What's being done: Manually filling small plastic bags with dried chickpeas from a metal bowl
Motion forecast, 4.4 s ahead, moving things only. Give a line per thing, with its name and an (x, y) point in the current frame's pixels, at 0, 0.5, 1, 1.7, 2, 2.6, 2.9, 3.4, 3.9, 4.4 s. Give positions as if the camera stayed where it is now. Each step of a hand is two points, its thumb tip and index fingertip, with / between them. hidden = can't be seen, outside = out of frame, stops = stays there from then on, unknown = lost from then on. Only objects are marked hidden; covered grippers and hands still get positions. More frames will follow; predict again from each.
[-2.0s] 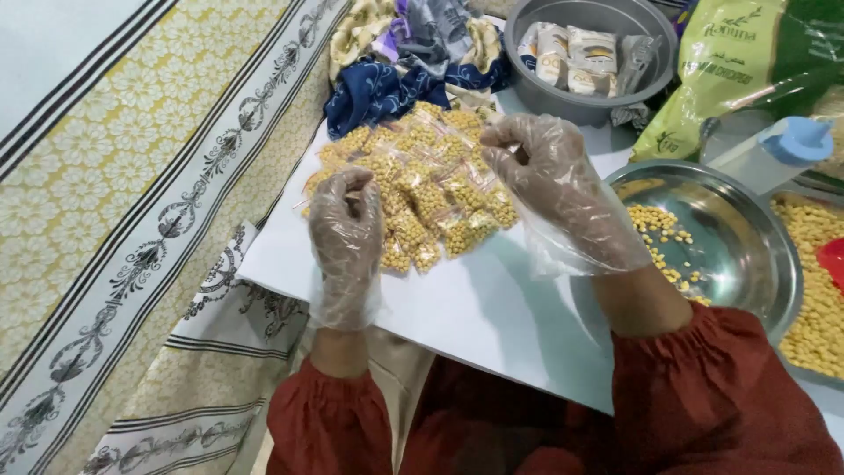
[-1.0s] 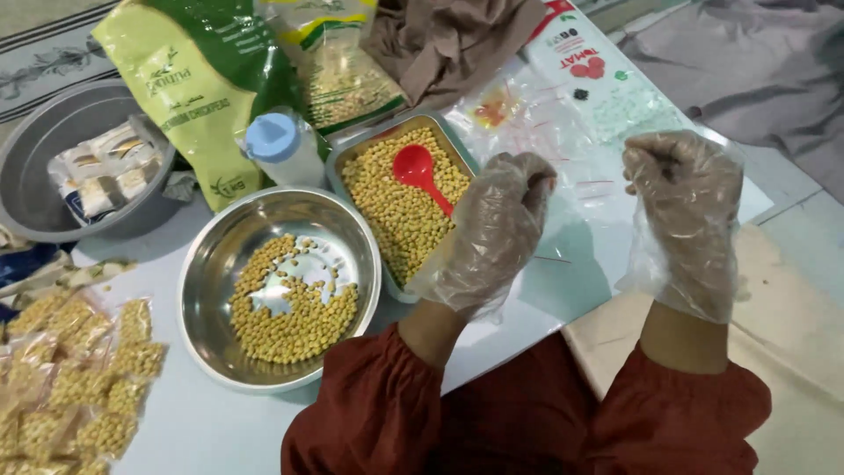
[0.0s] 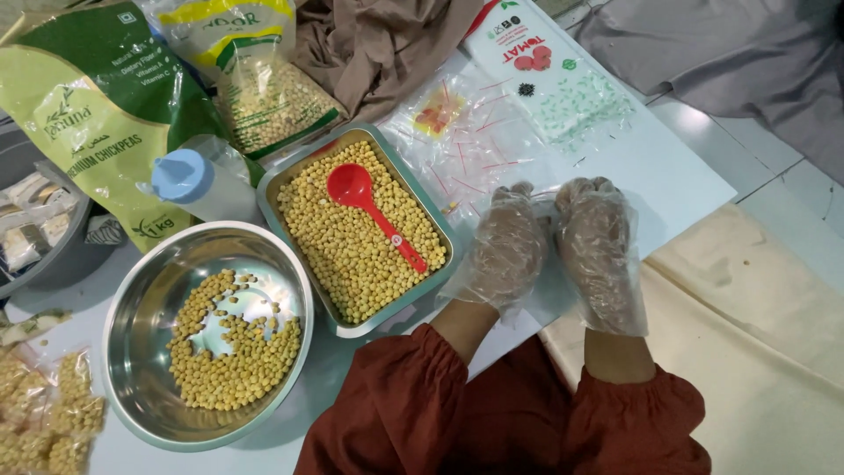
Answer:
small clear zip bag: (546, 203) (488, 199) (182, 310) (152, 332) (152, 332) (157, 341) (156, 341) (154, 345) (150, 348) (156, 344)
left hand: (529, 234)/(528, 219) (474, 167)/(476, 146) (171, 282)/(139, 251) (152, 319)/(146, 300) (147, 319)/(139, 316) (163, 322)/(149, 334) (164, 321)/(148, 336) (158, 326)/(139, 343) (157, 330)/(137, 346) (165, 326)/(144, 335)
right hand: (557, 195)/(562, 197) (497, 166)/(491, 164) (170, 285)/(144, 268) (165, 299)/(158, 298) (167, 298)/(158, 291) (168, 301)/(164, 306) (167, 303)/(160, 308) (157, 305)/(162, 301) (155, 310)/(162, 305) (157, 310)/(165, 312)

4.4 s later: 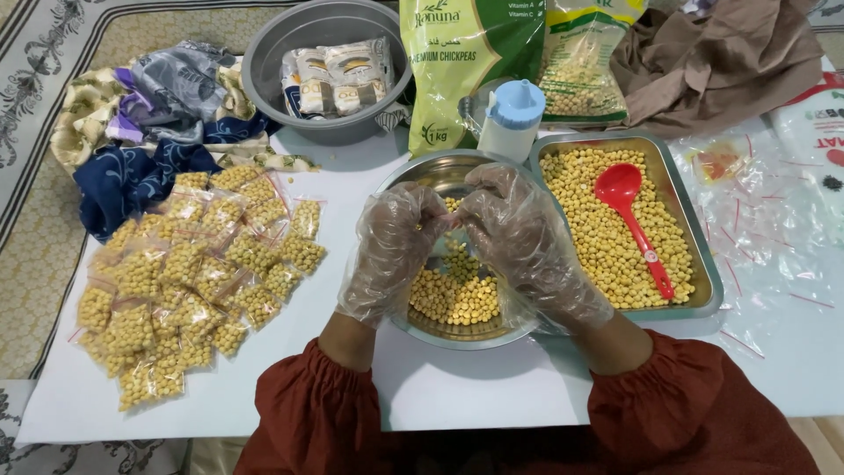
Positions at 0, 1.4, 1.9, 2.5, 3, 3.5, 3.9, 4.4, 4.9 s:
left hand: (455, 226)/(449, 225) (454, 209)/(458, 201) (451, 200)/(459, 200) (450, 200)/(453, 197) (449, 201)/(461, 208) (446, 202)/(460, 208) (448, 201)/(461, 201) (462, 203)/(468, 196) (458, 215)/(465, 210)
right hand: (457, 210)/(467, 215) (476, 196)/(466, 191) (468, 195)/(461, 192) (458, 204)/(455, 198) (458, 207)/(451, 198) (456, 206)/(451, 199) (453, 210)/(449, 201) (455, 207)/(452, 198) (474, 208)/(466, 205)

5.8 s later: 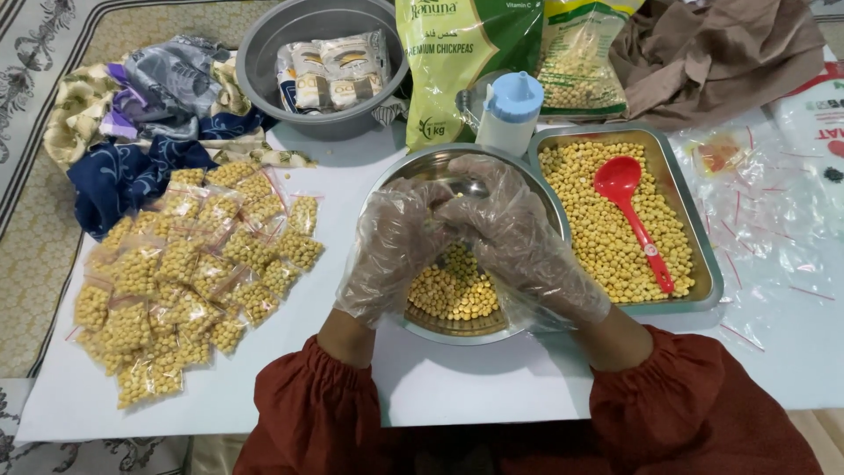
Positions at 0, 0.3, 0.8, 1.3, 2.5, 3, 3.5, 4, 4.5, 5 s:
small clear zip bag: (448, 231) (446, 234) (441, 236) (439, 236) (453, 253) (461, 249) (455, 254) (461, 251) (452, 252) (460, 249)
left hand: (461, 234)/(448, 176) (457, 233)/(446, 208) (443, 225)/(442, 203) (446, 211)/(425, 228) (474, 244)/(457, 239) (469, 243)/(453, 235) (466, 253)/(448, 243) (468, 257)/(452, 243) (442, 245)/(445, 224) (470, 251)/(456, 237)
right hand: (443, 218)/(438, 187) (445, 229)/(429, 195) (427, 206)/(439, 162) (475, 221)/(463, 209) (469, 268)/(480, 239) (468, 222)/(466, 225) (478, 263)/(487, 246) (471, 240)/(463, 235) (464, 264)/(471, 234) (469, 249)/(472, 250)

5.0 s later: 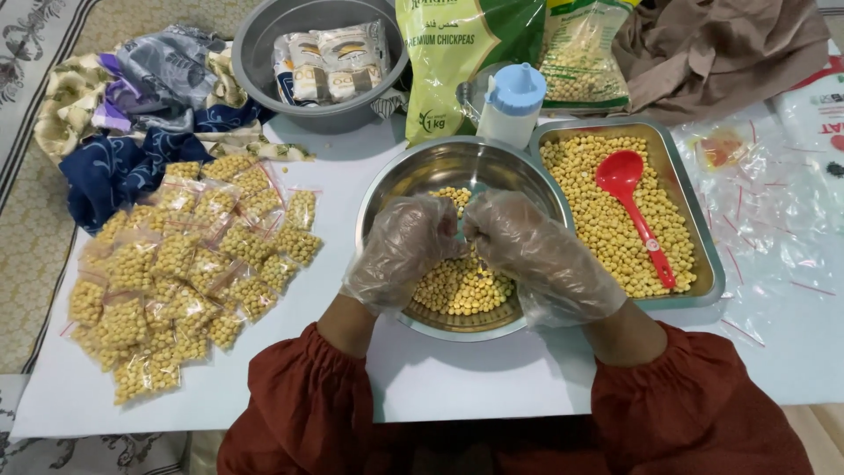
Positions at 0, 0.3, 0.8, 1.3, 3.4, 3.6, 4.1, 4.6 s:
left hand: (468, 244)/(453, 231) (479, 243)/(465, 228) (449, 241)/(440, 245) (474, 236)/(458, 233) (466, 245)/(454, 232) (472, 244)/(458, 227) (441, 247)/(437, 241) (480, 243)/(460, 228)
right hand: (466, 242)/(469, 243) (438, 212)/(432, 206) (477, 253)/(468, 231) (444, 214)/(437, 214) (468, 230)/(466, 231) (443, 221)/(435, 220) (467, 270)/(466, 231) (456, 223)/(451, 225)

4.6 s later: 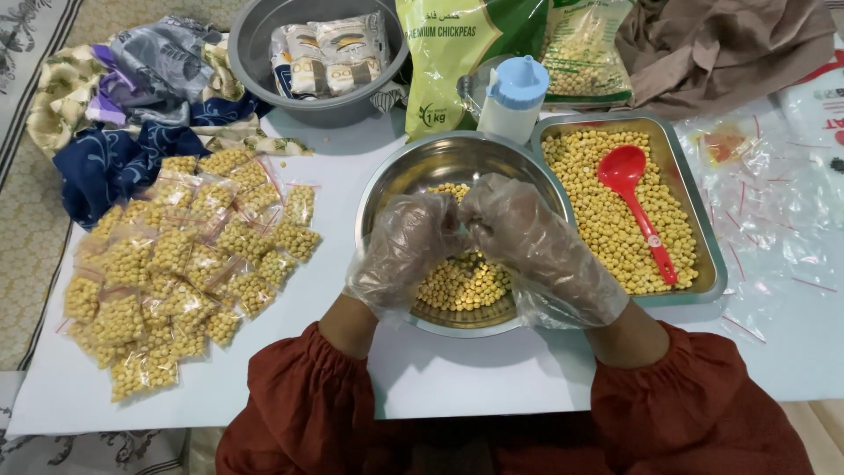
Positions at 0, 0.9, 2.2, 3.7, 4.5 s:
left hand: (481, 240)/(461, 225) (450, 248)/(441, 238) (471, 247)/(454, 233) (486, 239)/(476, 222) (474, 261)/(457, 238)
right hand: (457, 220)/(451, 221) (475, 257)/(468, 224) (492, 195)/(482, 181) (443, 217)/(441, 204) (490, 198)/(480, 185)

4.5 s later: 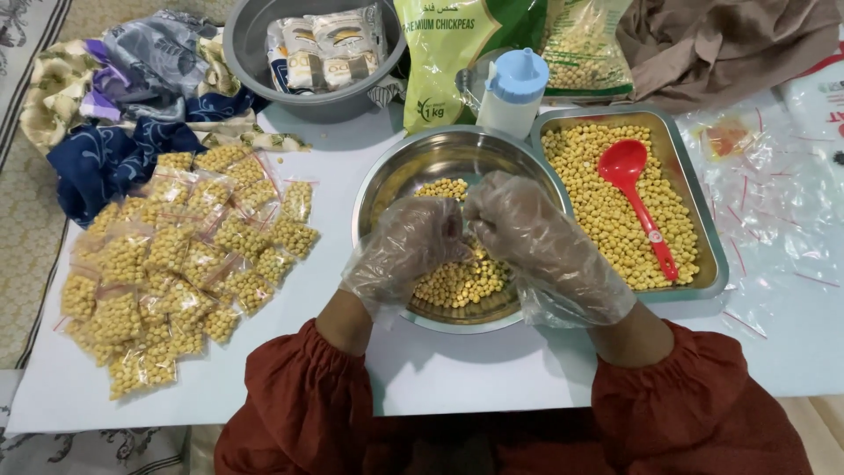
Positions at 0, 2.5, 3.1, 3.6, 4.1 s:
left hand: (470, 259)/(453, 236) (475, 252)/(457, 237) (456, 242)/(453, 236) (478, 257)/(456, 244) (445, 241)/(449, 240)
right hand: (485, 196)/(475, 183) (475, 215)/(468, 219) (482, 216)/(470, 221) (456, 212)/(445, 210) (507, 235)/(474, 226)

